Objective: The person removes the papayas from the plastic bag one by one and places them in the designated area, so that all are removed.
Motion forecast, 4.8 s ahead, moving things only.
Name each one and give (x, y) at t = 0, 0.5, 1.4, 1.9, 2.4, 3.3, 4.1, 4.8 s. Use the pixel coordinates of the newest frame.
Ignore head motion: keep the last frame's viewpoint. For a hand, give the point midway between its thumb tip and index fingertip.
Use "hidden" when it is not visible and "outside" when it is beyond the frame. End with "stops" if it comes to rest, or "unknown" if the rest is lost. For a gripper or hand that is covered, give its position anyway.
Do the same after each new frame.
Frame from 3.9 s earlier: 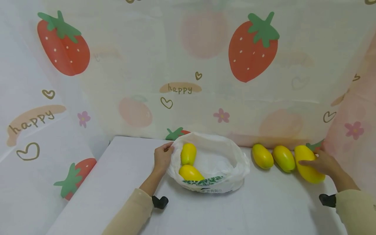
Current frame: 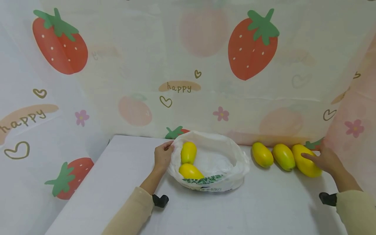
right hand: (298, 147) (286, 140) (251, 137) (235, 138) (220, 139) (198, 150) (187, 162) (186, 167)

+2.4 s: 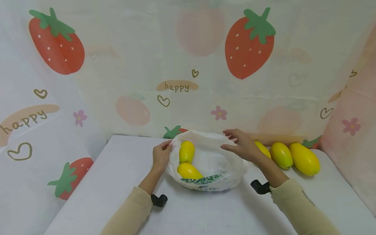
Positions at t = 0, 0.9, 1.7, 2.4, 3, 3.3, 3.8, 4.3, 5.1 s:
small yellow papaya: (190, 172) (190, 172) (190, 172) (189, 172) (189, 172) (190, 172) (198, 165) (206, 158) (223, 151)
right hand: (218, 138) (196, 149) (185, 161) (184, 166) (183, 168) (185, 166) (192, 159) (199, 153) (215, 145)

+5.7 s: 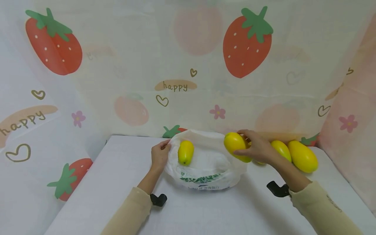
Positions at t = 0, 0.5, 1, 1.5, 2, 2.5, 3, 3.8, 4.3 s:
small yellow papaya: (238, 147) (255, 146) (264, 152) (273, 158) (277, 165) (282, 171) stops
right hand: (230, 141) (245, 139) (254, 145) (263, 151) (267, 157) (271, 162) stops

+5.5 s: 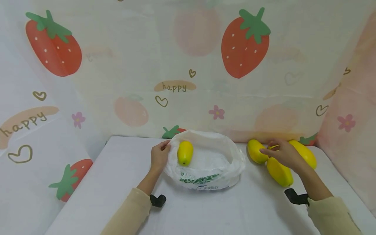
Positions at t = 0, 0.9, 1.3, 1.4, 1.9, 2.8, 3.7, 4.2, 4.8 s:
small yellow papaya: (185, 153) (185, 153) (185, 153) (185, 153) (185, 153) (185, 153) (186, 154) (187, 154) (192, 150)
right hand: (254, 144) (224, 134) (215, 133) (213, 133) (201, 138) (188, 143) (184, 146) (185, 145) (188, 143)

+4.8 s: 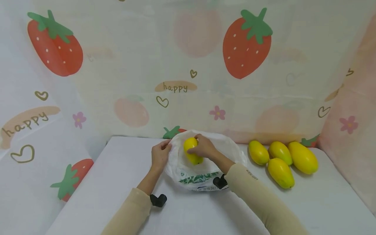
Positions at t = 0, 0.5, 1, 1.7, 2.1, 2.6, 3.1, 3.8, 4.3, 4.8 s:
small yellow papaya: (193, 151) (197, 152) (201, 153) (206, 151) (208, 151) (214, 148) (219, 146) (227, 138) (241, 131) (260, 133)
right hand: (189, 143) (191, 145) (196, 145) (200, 145) (202, 144) (207, 141) (211, 139) (220, 132) (232, 126) (250, 126)

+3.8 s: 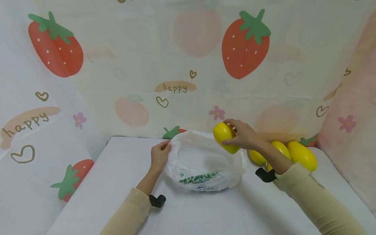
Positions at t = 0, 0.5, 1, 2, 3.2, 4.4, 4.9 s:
small yellow papaya: (227, 138) (241, 131) (259, 132) (290, 144) (302, 167) (299, 175) (299, 176)
right hand: (219, 132) (232, 126) (249, 126) (278, 136) (290, 157) (286, 165) (286, 166)

